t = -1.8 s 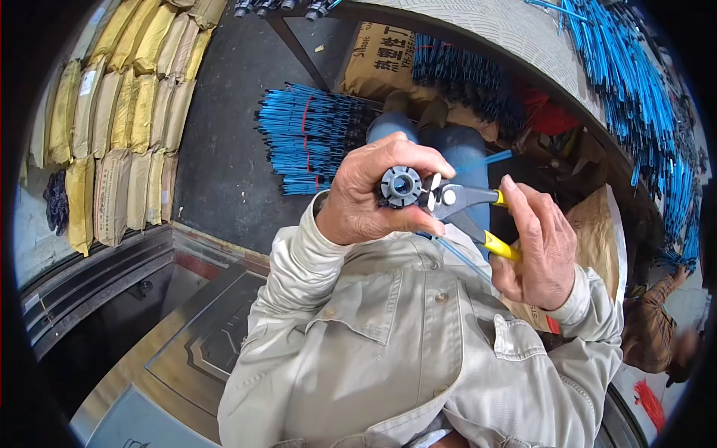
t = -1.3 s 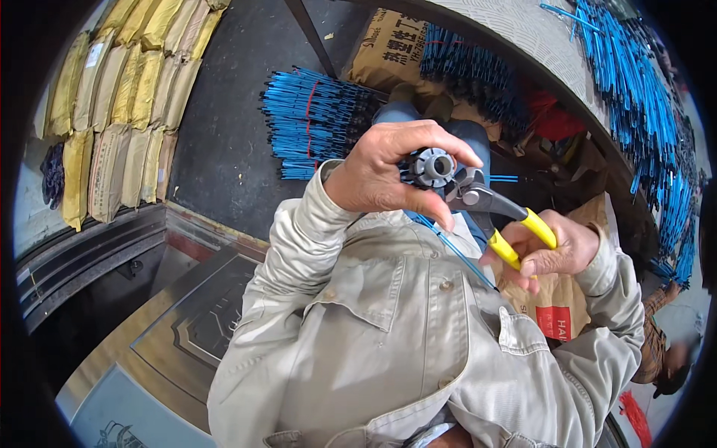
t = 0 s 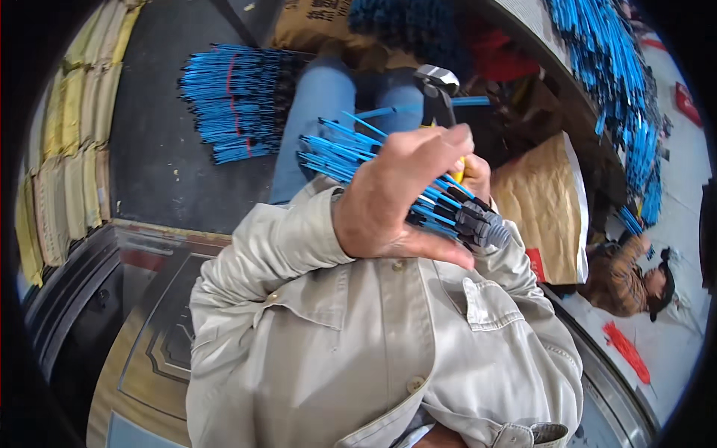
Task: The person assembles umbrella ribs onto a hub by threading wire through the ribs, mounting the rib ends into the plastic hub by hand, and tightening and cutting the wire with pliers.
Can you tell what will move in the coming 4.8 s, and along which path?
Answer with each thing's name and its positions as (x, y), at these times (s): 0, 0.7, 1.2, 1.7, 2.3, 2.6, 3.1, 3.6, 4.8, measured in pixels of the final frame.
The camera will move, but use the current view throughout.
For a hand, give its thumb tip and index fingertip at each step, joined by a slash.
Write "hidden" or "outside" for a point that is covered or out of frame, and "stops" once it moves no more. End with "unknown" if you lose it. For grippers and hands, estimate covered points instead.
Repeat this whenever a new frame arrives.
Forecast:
yellow-handled cutting pliers: (446, 118) (405, 69) (380, 71) (469, 114) (416, 116) (439, 179) (456, 176) (445, 173) (412, 145)
blue umbrella rib assembly: (409, 188) (377, 161) (255, 144) (312, 142) (302, 132) (322, 172) (324, 158) (315, 158) (316, 145)
left hand: (455, 271)/(470, 110) (421, 163)/(415, 90) (317, 146)/(291, 111) (361, 150)/(348, 114) (363, 145)/(330, 107) (388, 219)/(365, 131) (374, 232)/(373, 131) (367, 240)/(369, 132) (393, 207)/(361, 109)
right hand: (430, 174)/(423, 141) (399, 149)/(395, 129) (384, 127)/(377, 90) (484, 80)/(492, 74) (435, 119)/(455, 91) (456, 191)/(453, 129) (461, 216)/(465, 137) (458, 227)/(455, 138) (434, 188)/(443, 146)

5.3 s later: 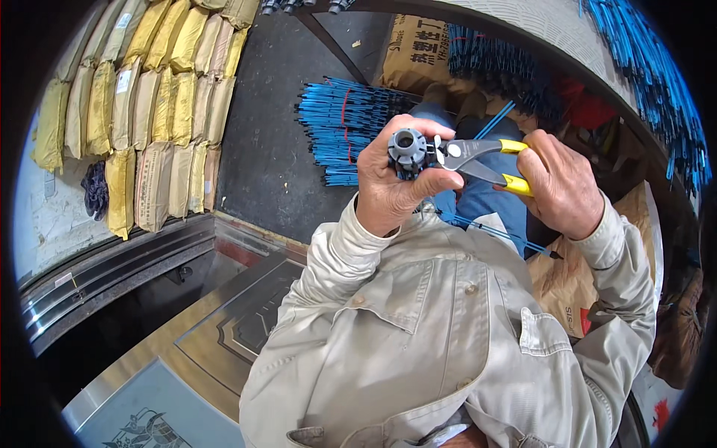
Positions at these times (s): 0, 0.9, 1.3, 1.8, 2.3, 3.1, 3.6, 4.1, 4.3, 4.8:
yellow-handled cutting pliers: (487, 162) (463, 185) (473, 170) (532, 188) (544, 52) (572, 36) stops
blue umbrella rib assembly: (412, 159) (412, 173) (416, 169) (443, 196) (380, 148) (405, 195) (429, 172) (432, 153) (429, 161) (437, 181)
left hand: (470, 194)/(445, 135) (439, 216)/(423, 153) (401, 200)/(416, 135) (442, 252)/(464, 169) (318, 116)/(354, 76) (324, 132)/(358, 125) (383, 139)/(392, 124) (423, 141)/(421, 124) (428, 149)/(424, 130) (428, 179)/(426, 177)
right hand: (513, 185)/(529, 165) (491, 213)/(495, 194) (490, 201)/(490, 188) (565, 215)/(567, 201) (555, 86)/(562, 54) (424, 187)/(398, 147) (449, 202)/(438, 171) (440, 149)/(433, 138) (432, 165)/(432, 151) (433, 168)/(443, 166)

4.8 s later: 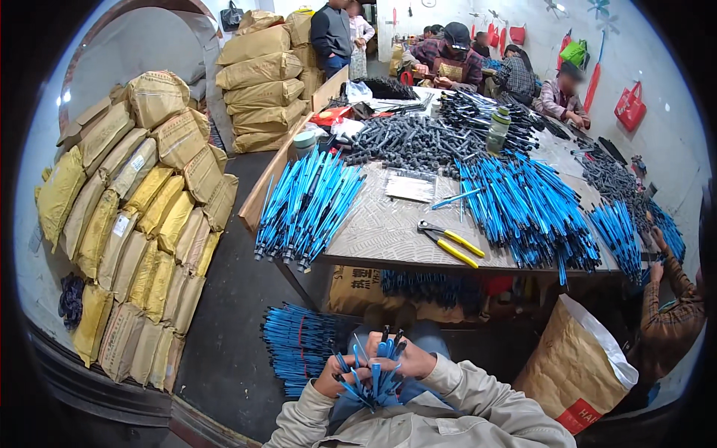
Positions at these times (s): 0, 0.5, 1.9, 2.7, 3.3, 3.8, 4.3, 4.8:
blue umbrella rib assembly: (375, 372) (384, 382) (368, 386) (375, 391) (379, 389) (379, 387) (372, 387) (362, 367)
left hand: (370, 373)/(369, 372) (371, 376)/(373, 379) (348, 387)/(356, 393) (357, 391)/(362, 395) (371, 392)/(372, 396) (376, 389)/(378, 391) (375, 393)/(373, 384) (363, 375)/(364, 360)
right hand: (369, 364)/(376, 362) (378, 372)/(385, 373) (379, 392)/(379, 376) (381, 392)/(387, 378) (380, 388)/(386, 375) (375, 376)/(382, 370) (373, 371)/(381, 366) (364, 352)/(368, 340)

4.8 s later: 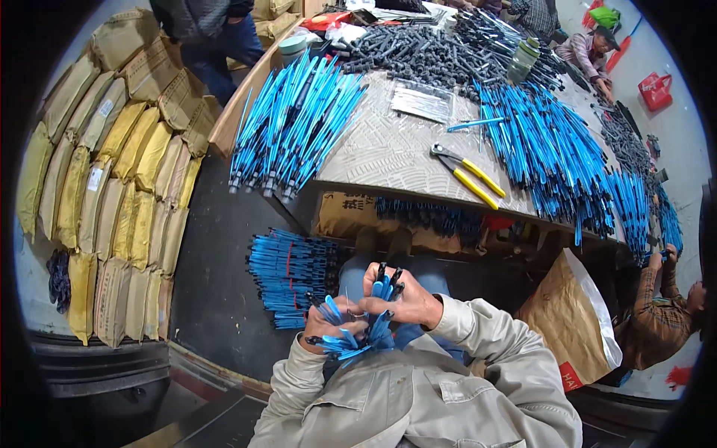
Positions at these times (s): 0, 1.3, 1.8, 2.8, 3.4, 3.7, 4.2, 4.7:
blue umbrella rib assembly: (361, 319) (345, 315) (353, 309) (383, 360) (389, 341) (398, 346) stops
grey slotted plastic hub: hidden hidden (456, 56) (388, 337) (388, 326) (402, 333) stops
left hand: (361, 326)/(362, 308) (341, 320)/(350, 301) (345, 324)/(356, 311) (382, 365)/(388, 345) (383, 352)/(384, 328) (390, 355)/(392, 334) (391, 355)/(391, 333) (394, 351)/(386, 333)
right hand: (364, 306)/(369, 290) (453, 68)/(445, 60) (457, 60)/(453, 57) (401, 326)/(374, 335) (427, 304)/(391, 264) (404, 333)/(390, 300) (404, 322)/(396, 301) (400, 325)/(393, 323)

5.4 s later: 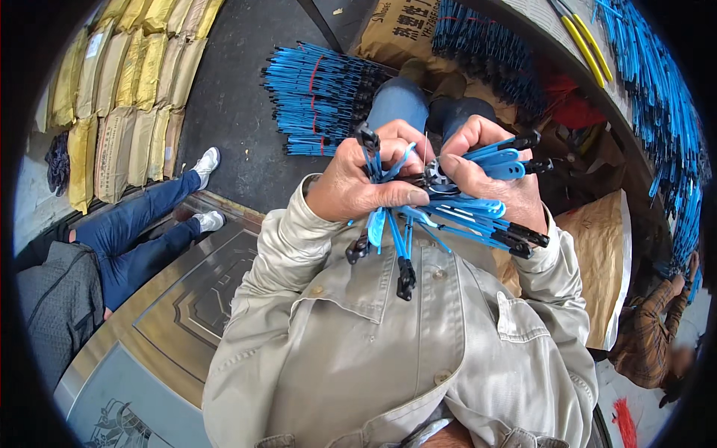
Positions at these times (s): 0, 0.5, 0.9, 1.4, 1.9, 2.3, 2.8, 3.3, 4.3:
blue umbrella rib assembly: (437, 199) (427, 202) (427, 189) (421, 191) (409, 233) (407, 258) (409, 264) (410, 259) (401, 179)
grey slotted plastic hub: (437, 176) (427, 179) (428, 165) (425, 172) (415, 214) (415, 239) (419, 247) (419, 245) (410, 162)
left hand: (425, 207)/(408, 179) (421, 205)/(404, 183) (420, 190)/(422, 157) (415, 193)/(421, 159) (403, 232)/(408, 195) (391, 244)/(396, 210) (398, 245)/(402, 222) (396, 240)/(397, 228) (385, 202)/(365, 154)
right hand: (444, 161)/(451, 162) (439, 175)/(447, 165) (438, 192)/(446, 152) (439, 199)/(446, 162) (422, 236)/(428, 200) (417, 259)/(423, 228) (419, 271)/(423, 238) (417, 267)/(425, 235) (393, 181)/(415, 153)

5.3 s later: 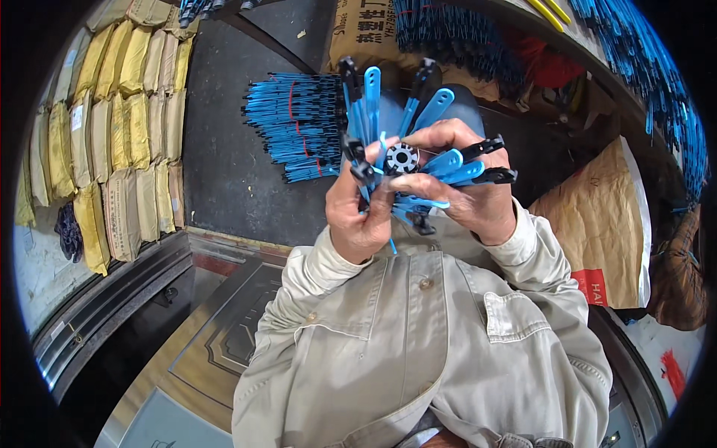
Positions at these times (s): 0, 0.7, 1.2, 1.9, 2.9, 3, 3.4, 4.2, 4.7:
yellow-handled cutting pliers: (549, 12) (549, 12) (549, 12) (549, 12) (549, 12) (549, 12) (549, 12) outside (485, 171)
blue umbrella rib assembly: (409, 162) (386, 205) (383, 212) (378, 212) (398, 205) (399, 205) (401, 208) (405, 181) (370, 209)
grey slotted plastic hub: (401, 159) (382, 197) (376, 206) (369, 203) (394, 200) (395, 200) (394, 203) (397, 183) (364, 205)
left hand: (395, 181)/(381, 145) (392, 226)/(390, 179) (411, 231)/(394, 190) (406, 216)/(385, 185) (415, 214)/(401, 177) (416, 217)/(402, 180) (420, 218)/(406, 183) (416, 194)/(408, 168) (401, 241)/(397, 196)
right hand: (400, 179)/(414, 152) (433, 201)/(420, 195) (397, 221)/(401, 210) (386, 215)/(395, 202) (401, 202)/(416, 194) (403, 204)/(416, 197) (402, 204)/(414, 200) outside (502, 150)/(499, 138)

